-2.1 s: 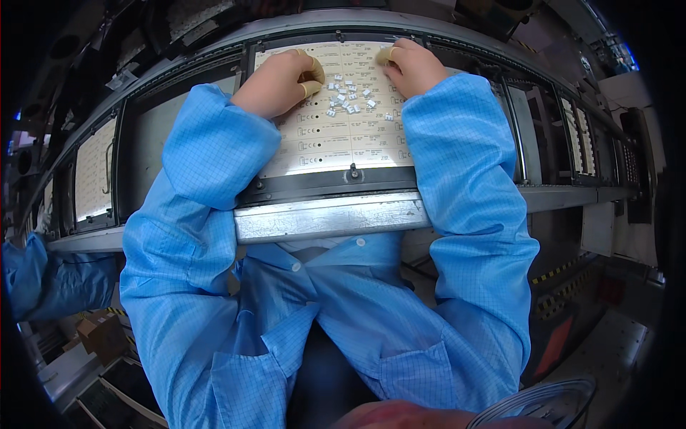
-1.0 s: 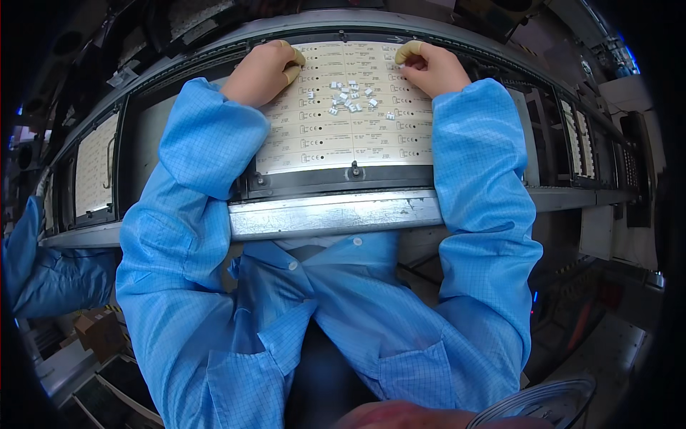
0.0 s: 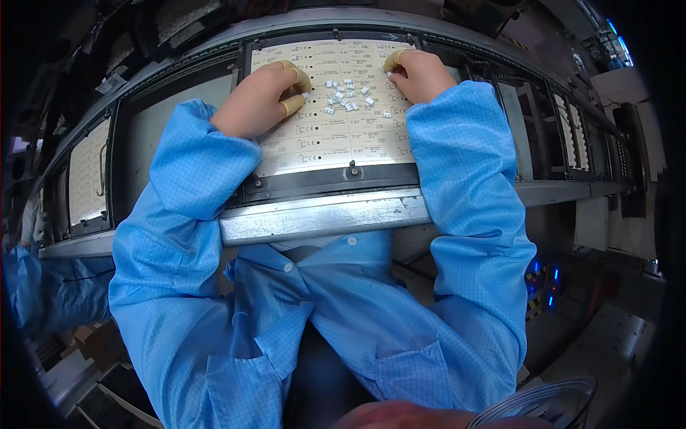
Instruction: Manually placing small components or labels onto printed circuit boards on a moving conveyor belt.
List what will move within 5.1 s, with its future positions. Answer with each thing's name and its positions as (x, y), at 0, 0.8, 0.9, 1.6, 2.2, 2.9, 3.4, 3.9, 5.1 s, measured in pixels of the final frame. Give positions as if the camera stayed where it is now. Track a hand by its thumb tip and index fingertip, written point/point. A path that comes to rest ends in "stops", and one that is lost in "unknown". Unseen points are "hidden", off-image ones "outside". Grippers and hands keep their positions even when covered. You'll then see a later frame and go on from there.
small white connector: (386, 114) (378, 107) (381, 102) (392, 83) (384, 84) hidden hidden hidden hidden
small white connector: (305, 95) (289, 77) (288, 75) (295, 66) hidden hidden hidden hidden hidden
small white connector: hidden hidden hidden (363, 100) (363, 100) (377, 97) (393, 93) (389, 92) hidden
small white connector: hidden hidden hidden hidden (361, 89) (361, 89) (361, 89) (361, 89) (393, 87)
left hand: (300, 100)/(304, 87) (286, 83)/(290, 73) (286, 82)/(290, 72) (286, 79)/(288, 72) (321, 117)/(310, 99) (288, 91)/(290, 81) (291, 88)/(290, 86) (291, 91)/(294, 82) (301, 94)/(309, 83)
right hand: (391, 75)/(389, 67) (380, 112)/(383, 104) (382, 104)/(384, 99) (391, 92)/(389, 80) (387, 85)/(388, 77) (378, 100)/(377, 90) (397, 94)/(394, 84) stops

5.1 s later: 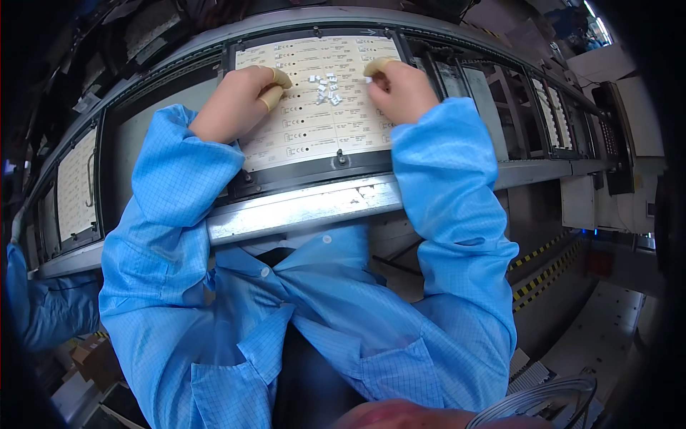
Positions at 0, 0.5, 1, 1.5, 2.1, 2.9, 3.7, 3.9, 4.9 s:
small white connector: (368, 79) (386, 96) (384, 99) (379, 98) hidden hidden hidden hidden hidden
left hand: (278, 92)/(285, 81) (280, 99)/(285, 91) (287, 97)/(288, 91) (318, 80)/(321, 70) (282, 113)/(289, 98) (299, 110)/(299, 101) (336, 83)/(346, 75) (331, 75)/(336, 69) (311, 113)/(316, 102)
right hand: (369, 84)/(368, 74) (390, 100)/(387, 89) (389, 101)/(387, 93) (384, 99)/(380, 92) (350, 84)/(343, 76) (410, 95)/(405, 85) (402, 112)/(401, 104) (404, 112)/(403, 105) (394, 92)/(396, 83)

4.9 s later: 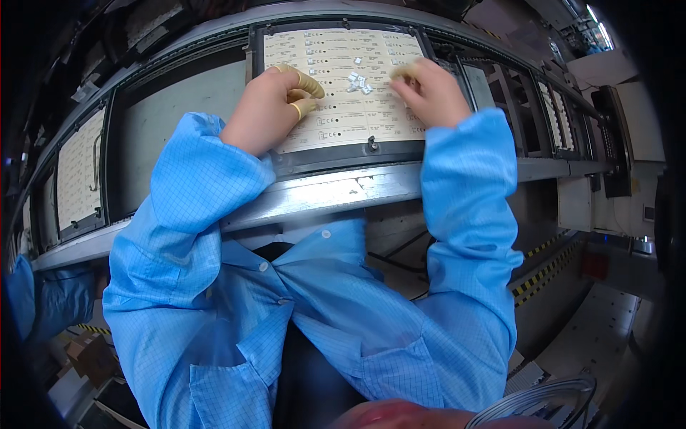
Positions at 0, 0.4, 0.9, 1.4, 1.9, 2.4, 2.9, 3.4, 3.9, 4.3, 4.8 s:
small white connector: (357, 60) (368, 60) (417, 105) (414, 116) (413, 116) (416, 116) (423, 116) hidden hidden hidden hidden
small white connector: hidden hidden hidden hidden hidden hidden hidden hidden (390, 85) (431, 103) (438, 119)
left hand: (308, 105)/(313, 94) (315, 110)/(316, 102) (317, 106)/(319, 99) (352, 65)/(367, 59) (354, 77)/(366, 70) (350, 70)/(357, 61) (327, 113)/(327, 100) (329, 113)/(332, 102) (330, 120)/(331, 111) (334, 119)/(334, 111) (337, 119)/(333, 114)
right hand: (394, 85)/(397, 76) (371, 63)/(368, 53) (419, 108)/(417, 97) (418, 119)/(417, 111) (418, 119)/(418, 112) (419, 118)/(419, 110) (427, 120)/(426, 112) (391, 102)/(392, 91) (392, 90)/(390, 80) (430, 106)/(430, 97) (441, 123)/(438, 112)

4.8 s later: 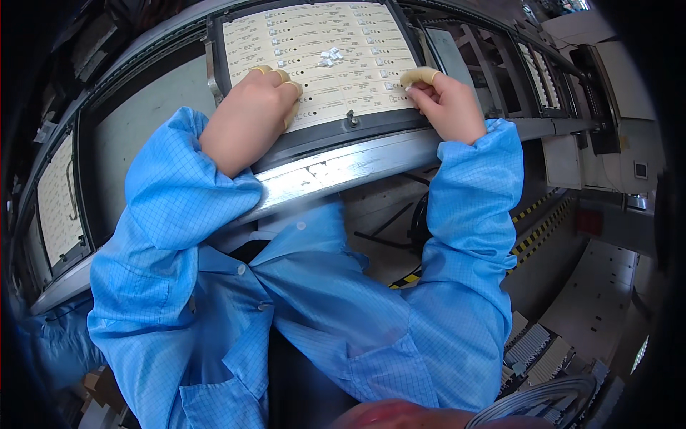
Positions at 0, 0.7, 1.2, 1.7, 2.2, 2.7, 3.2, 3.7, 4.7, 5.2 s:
bunch of small white connectors: (330, 57) (330, 57) (330, 57) (330, 57) (333, 58) (335, 60) outside hidden hidden hidden
small white connector: (408, 88) (402, 90) (395, 97) (394, 100) (395, 101) (396, 103) hidden hidden hidden hidden
small white connector: hidden hidden hidden hidden hidden hidden (309, 52) (309, 52) (305, 96) (269, 122)
left hand: (294, 103)/(290, 98) (283, 108)/(283, 96) (291, 109)/(292, 99) (269, 90)/(272, 76) (338, 70)/(346, 42) (323, 61)/(333, 49) outside unknown
right hand: (412, 92)/(407, 81) (405, 95)/(401, 82) (399, 98)/(396, 87) (405, 104)/(397, 96) (401, 105)/(396, 97) (401, 103)/(396, 97) (341, 61)/(343, 52) (343, 62)/(342, 54) (329, 96)/(328, 84) (312, 118)/(308, 110)

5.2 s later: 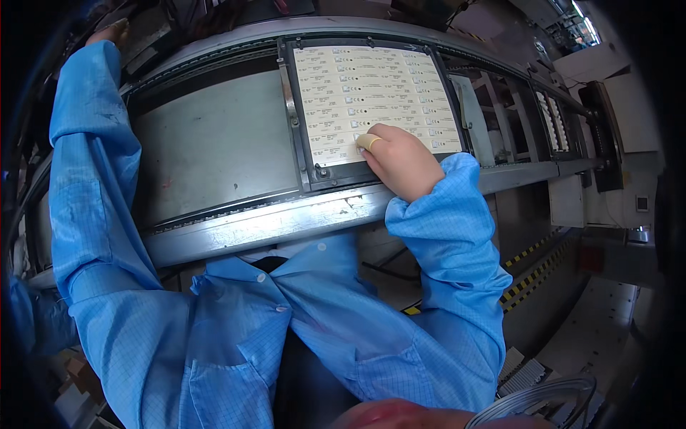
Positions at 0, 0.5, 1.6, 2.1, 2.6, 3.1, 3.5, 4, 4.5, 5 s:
red hold-down bar: hidden hidden hidden hidden outside (413, 92) (412, 107) (421, 107) (420, 92) (434, 108)
left hand: (126, 16)/(127, 19) (145, 16)/(146, 15) (370, 103)/(362, 81) (339, 119)/(330, 112) (331, 118)/(323, 111) (372, 95)/(389, 70) (367, 103)/(394, 73) (387, 117)/(389, 66) (393, 120)/(389, 65) (360, 88)/(379, 42)
right hand: (369, 154)/(365, 146) (387, 147)/(383, 132) outside/(403, 3) outside outside (416, 130)/(415, 94) (400, 131)/(399, 126) (436, 121)/(441, 117) (383, 88)/(383, 91) (433, 59)/(431, 58)

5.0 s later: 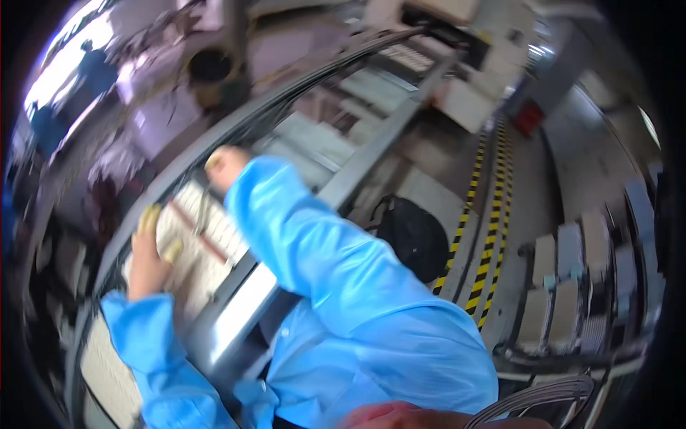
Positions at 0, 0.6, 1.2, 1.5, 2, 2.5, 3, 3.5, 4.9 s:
red hold-down bar: hidden (94, 203) (91, 218) (104, 251) (118, 252) (157, 267) (159, 269) (151, 276) (135, 294)
black carrier with cream circuit board: (107, 375) (107, 375) (107, 375) (107, 375) (107, 375) (107, 375) (107, 375) (107, 375) (116, 345)
metal spring clamp arm: (203, 212) (221, 196) (213, 198) (211, 200) (211, 200) (211, 200) (211, 200) (211, 200) hidden
metal spring clamp arm: hidden hidden hidden hidden hidden hidden (145, 247) (155, 277) hidden
left hand: (176, 240)/(159, 205) (111, 209)/(101, 217) (86, 229)/(93, 229) (116, 276)/(135, 278) (142, 266)/(158, 270) (131, 255)/(125, 258) (141, 242)/(140, 246) (101, 329)/(96, 327) (83, 351)/(87, 351)
right hand: (215, 162)/(215, 161) (224, 159)/(221, 154) (209, 168)/(203, 159) (142, 244)/(143, 232) (137, 239)/(136, 242) (182, 267)/(167, 238) (184, 270)/(169, 236) (163, 285)/(152, 255) (66, 310)/(57, 298)

